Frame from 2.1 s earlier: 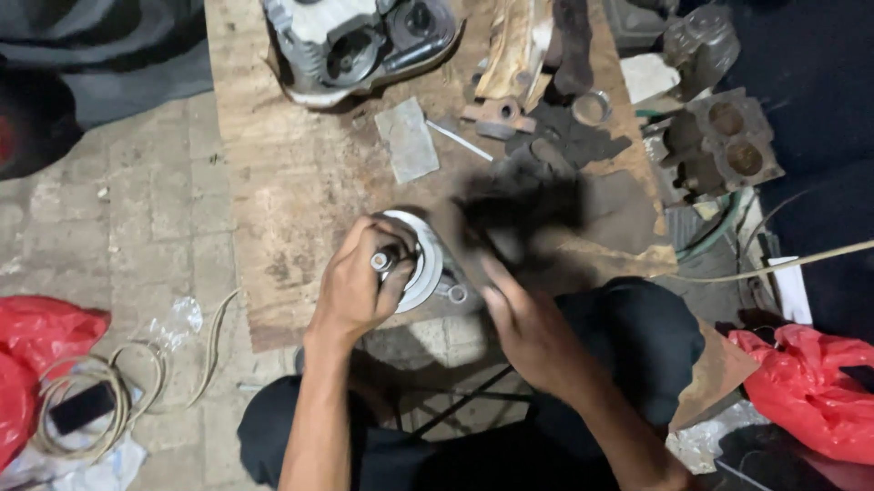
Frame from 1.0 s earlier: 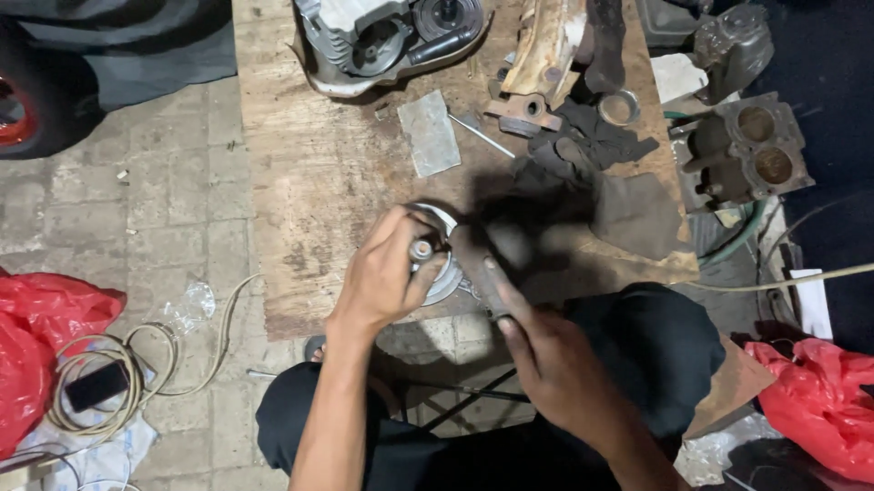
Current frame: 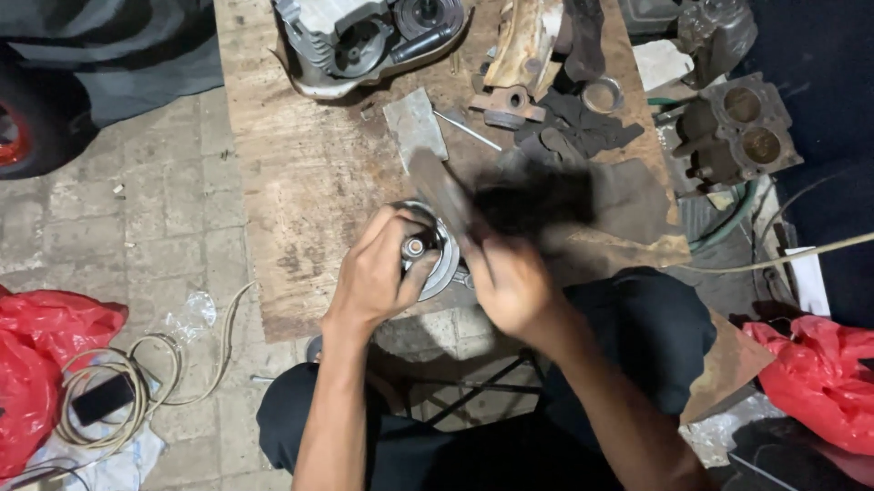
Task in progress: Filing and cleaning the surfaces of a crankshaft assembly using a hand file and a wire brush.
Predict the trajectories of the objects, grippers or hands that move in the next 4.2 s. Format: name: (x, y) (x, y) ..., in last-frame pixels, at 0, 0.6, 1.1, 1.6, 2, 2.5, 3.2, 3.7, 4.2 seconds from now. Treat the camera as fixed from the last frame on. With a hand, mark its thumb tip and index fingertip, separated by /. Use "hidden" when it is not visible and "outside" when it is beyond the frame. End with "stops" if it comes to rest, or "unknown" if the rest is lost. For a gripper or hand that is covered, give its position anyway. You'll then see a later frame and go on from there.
wooden-handled wire brush: (447, 205) (446, 206) (437, 219) (462, 239) (458, 219) (470, 241) (444, 187) (438, 191) (447, 200)
left hand: (441, 256)/(423, 239) (428, 250)/(412, 239) (428, 251)/(414, 240) (433, 247)/(415, 232) (430, 244)/(410, 228) (426, 242)/(413, 231) (440, 255)/(422, 235) (430, 251)/(416, 237) (429, 247)/(413, 233)
right hand: (465, 249)/(468, 235) (461, 248)/(464, 254) (458, 267)/(452, 252) (476, 287)/(470, 264) (494, 280)/(481, 248) (494, 290)/(483, 265) (457, 230)/(462, 210) (461, 238)/(458, 227) (468, 253)/(464, 245)

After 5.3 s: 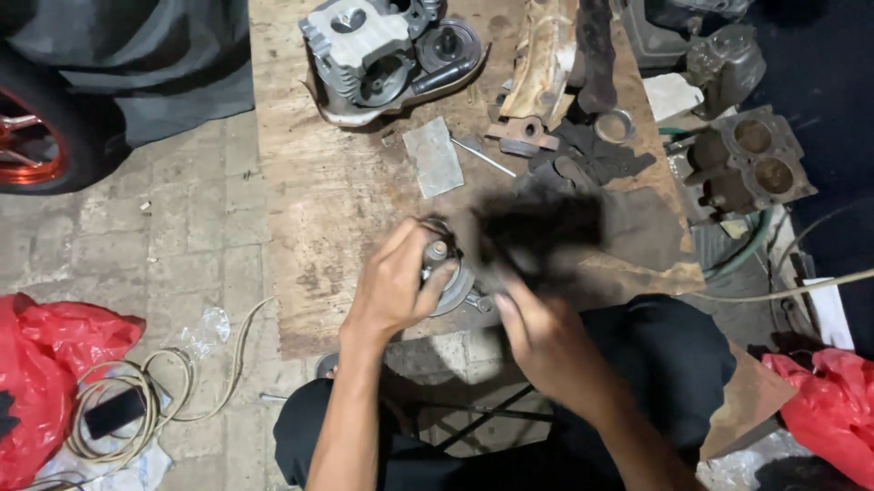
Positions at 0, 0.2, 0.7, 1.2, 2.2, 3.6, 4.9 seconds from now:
wooden-handled wire brush: (483, 259) (450, 218) (465, 215) (472, 246) (488, 248) (480, 247) (501, 280)
left hand: (452, 259)/(439, 241) (459, 263)/(440, 249) (442, 254)/(426, 244) (436, 248)/(422, 243) (446, 252)/(435, 231) (448, 261)/(435, 249) (444, 263)/(431, 248)
right hand: (502, 318)/(496, 289) (465, 261)/(479, 280) (485, 261)/(488, 235) (478, 283)/(482, 264) (493, 285)/(494, 253) (509, 295)/(498, 269) (515, 327)/(505, 283)

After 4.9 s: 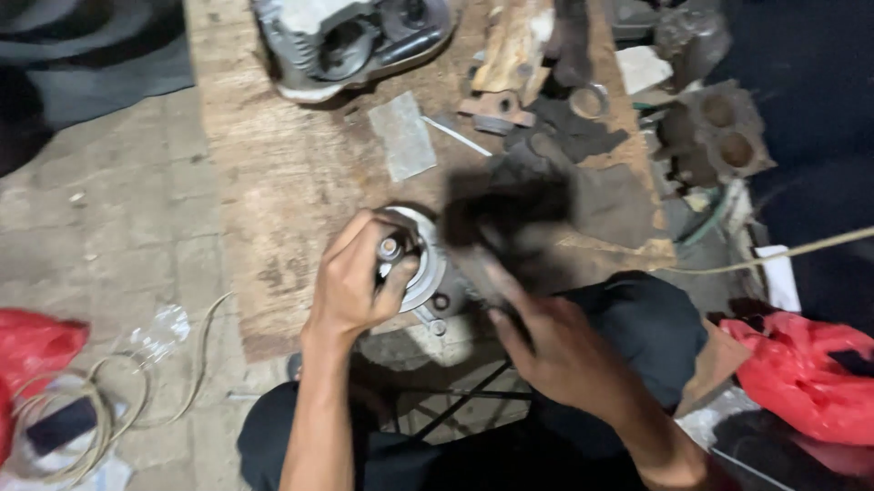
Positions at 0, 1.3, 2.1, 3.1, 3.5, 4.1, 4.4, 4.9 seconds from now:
steel crankshaft with connecting rod: (404, 258) (395, 256) (399, 280) (405, 257) (409, 256) (395, 259) (408, 263) (402, 263)
wooden-handled wire brush: (481, 273) (458, 262) (589, 148) (471, 224) (472, 252) (455, 255) (427, 215) (435, 222)
left hand: (420, 260)/(405, 242) (406, 247)/(391, 234) (406, 302)/(390, 275) (407, 246)/(396, 233) (418, 248)/(407, 229) (403, 251)/(390, 239) (426, 257)/(410, 245) (419, 259)/(401, 247)
right hand: (496, 322)/(485, 275) (454, 311)/(448, 266) (600, 178)/(578, 209) (490, 272)/(498, 226) (493, 310)/(499, 277) (478, 316)/(470, 268) (449, 264)/(440, 204) (446, 280)/(450, 244)

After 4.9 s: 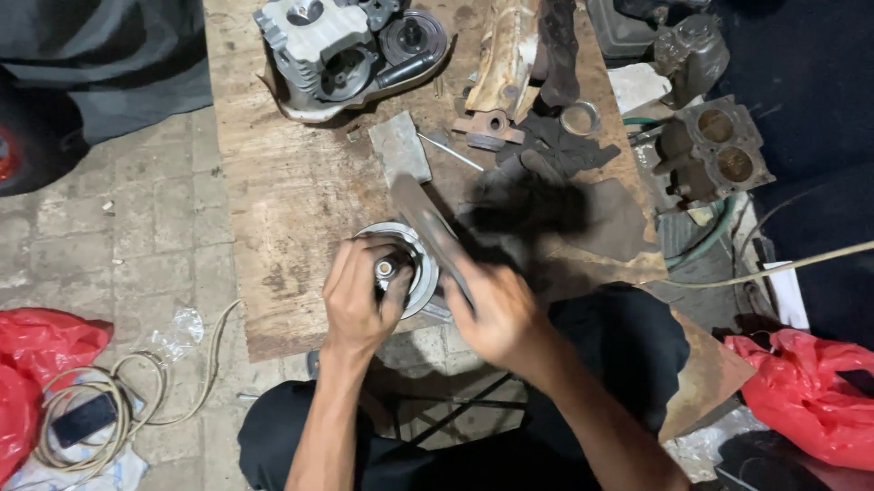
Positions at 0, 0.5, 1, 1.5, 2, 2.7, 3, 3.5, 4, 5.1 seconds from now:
wooden-handled wire brush: (432, 232) (449, 250) (454, 264) (471, 269) (457, 279) (425, 216) (458, 261) (450, 268) (440, 235) (453, 257)
left hand: (412, 266)/(398, 255) (407, 263)/(395, 251) (405, 257)/(393, 245) (429, 272)/(412, 255) (394, 254)/(388, 246) (403, 260)/(394, 249) (395, 251)/(390, 241) (409, 260)/(396, 250) (418, 257)/(404, 248) (403, 252)/(395, 241)
right hand: (441, 288)/(446, 253) (469, 305)/(460, 270) (470, 327)/(459, 273) (482, 320)/(480, 285) (472, 335)/(469, 295) (442, 270)/(431, 229) (469, 323)/(471, 284) (455, 326)/(453, 291) (453, 288)/(461, 268) (451, 296)/(457, 280)

